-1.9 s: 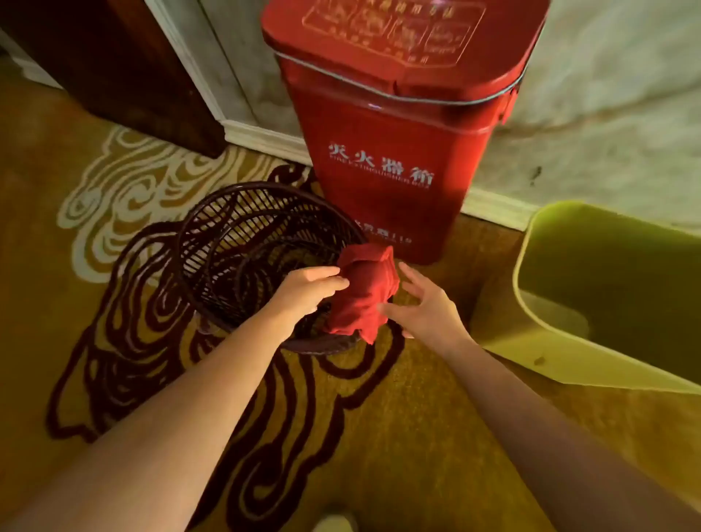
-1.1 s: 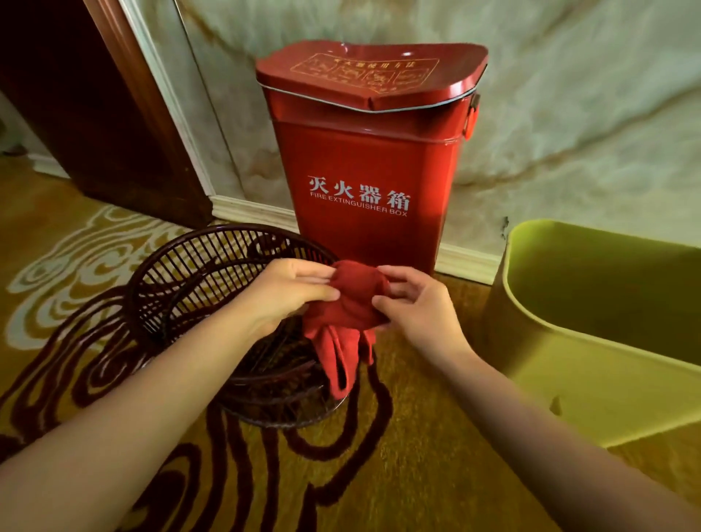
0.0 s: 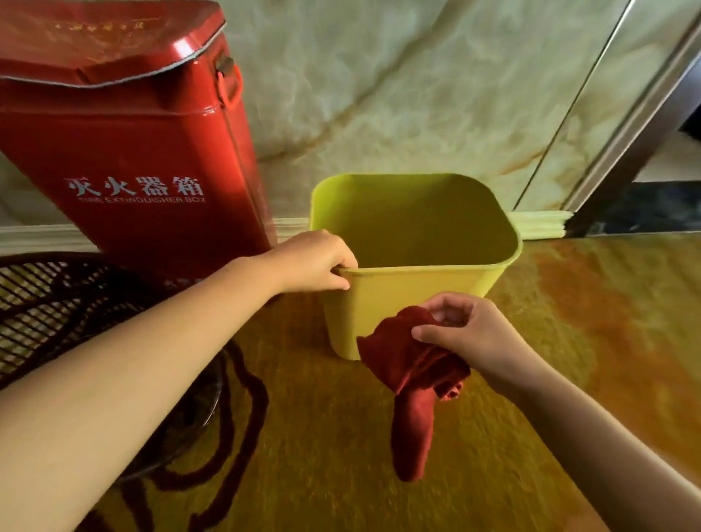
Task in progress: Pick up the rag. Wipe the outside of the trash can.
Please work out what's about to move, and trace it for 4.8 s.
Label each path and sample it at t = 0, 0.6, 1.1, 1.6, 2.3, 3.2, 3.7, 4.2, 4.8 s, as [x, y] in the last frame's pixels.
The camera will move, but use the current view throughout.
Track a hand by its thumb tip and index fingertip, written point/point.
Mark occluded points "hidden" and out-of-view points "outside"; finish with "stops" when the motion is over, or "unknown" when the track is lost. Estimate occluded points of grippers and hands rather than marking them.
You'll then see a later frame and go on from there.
red cloth rag: [411, 367] [543, 280] [419, 268] [459, 319] [444, 260] [425, 225] [486, 287] [456, 203] [472, 191]
yellow-green plastic trash can: [411, 263] [379, 288] [377, 282] [372, 279] [395, 257] [384, 259] [420, 240] [408, 232] [401, 229]
left hand: [344, 283]/[338, 285] [335, 256]/[349, 248] [327, 257]/[340, 252] [325, 251]/[335, 250] [389, 205]/[388, 207] [405, 166]/[407, 174] [414, 192]/[394, 209] [404, 186]/[409, 200] [438, 138]/[426, 134]
right hand: [406, 334]/[409, 321] [567, 232]/[581, 226] [383, 255]/[403, 224] [424, 285]/[453, 267] [384, 262]/[427, 207] [412, 198]/[430, 151] [515, 260]/[514, 254] [428, 199]/[446, 160] [458, 183]/[457, 157]

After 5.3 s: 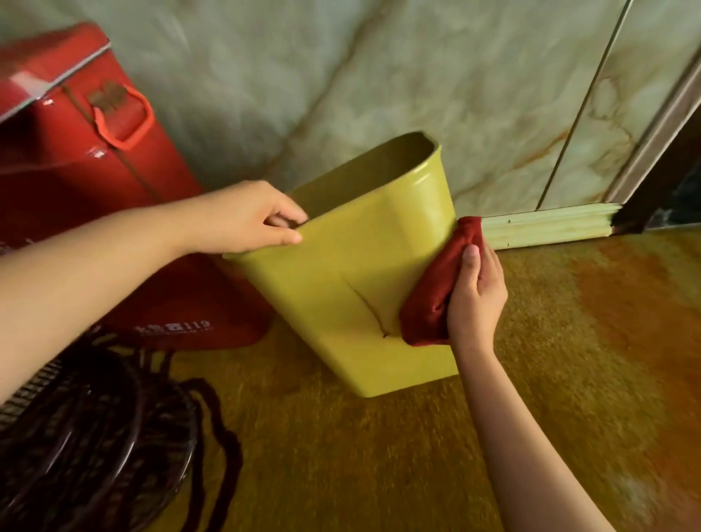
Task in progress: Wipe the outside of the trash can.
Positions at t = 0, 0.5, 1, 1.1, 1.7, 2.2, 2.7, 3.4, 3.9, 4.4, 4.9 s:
red cloth rag: [440, 287] [403, 269] [424, 297] [416, 296] [367, 231] [393, 322] [379, 286] [417, 303] [434, 289] [446, 335] [436, 364]
yellow-green plastic trash can: [361, 269] [355, 249] [354, 239] [350, 240] [345, 259] [350, 254] [352, 257] [365, 244] [372, 234] [381, 233] [395, 236]
left hand: [302, 244]/[305, 250] [322, 223]/[307, 232] [325, 283]/[302, 277] [294, 289]/[296, 283] [296, 267]/[295, 267] [332, 250]/[352, 248] [275, 276]/[278, 282] [334, 236]/[332, 243] [373, 222]/[373, 228] [383, 231]/[379, 239] [405, 236]/[414, 238]
right hand: [474, 247]/[468, 231] [370, 263]/[400, 225] [420, 267]/[440, 248] [413, 267]/[434, 250] [340, 205]/[349, 167] [401, 286]/[414, 261] [336, 285]/[394, 229] [381, 302]/[420, 267] [408, 263]/[450, 234] [448, 301]/[480, 285] [447, 337]/[477, 339]

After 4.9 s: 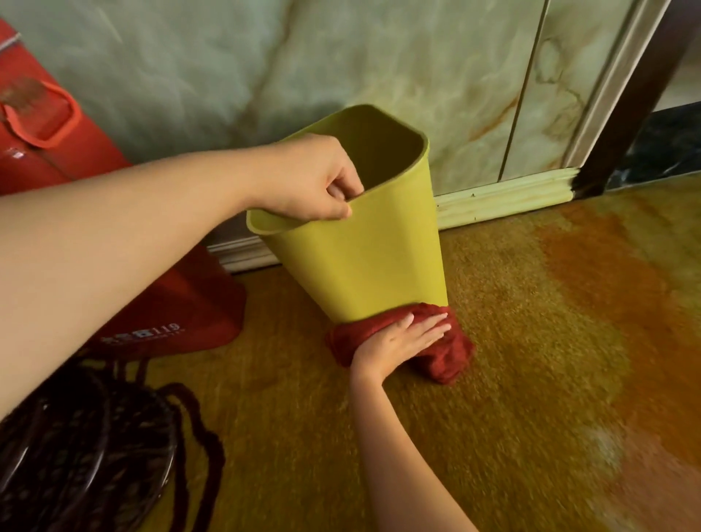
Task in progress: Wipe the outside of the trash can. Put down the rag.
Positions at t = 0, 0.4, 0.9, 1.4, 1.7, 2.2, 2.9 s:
red cloth rag: [405, 340] [415, 352] [380, 396] [357, 448] [290, 482] outside [5, 446]
yellow-green plastic trash can: [361, 219] [358, 227] [377, 228] [406, 230] [412, 224] stops
left hand: [349, 212]/[361, 214] [346, 215]/[364, 218] [364, 220]/[366, 205] [355, 282]/[357, 246] [255, 463]/[264, 363] outside outside
right hand: [412, 312]/[443, 311] [409, 330]/[442, 317] [388, 386]/[390, 367] [364, 441]/[344, 380] [298, 451]/[257, 399] outside outside

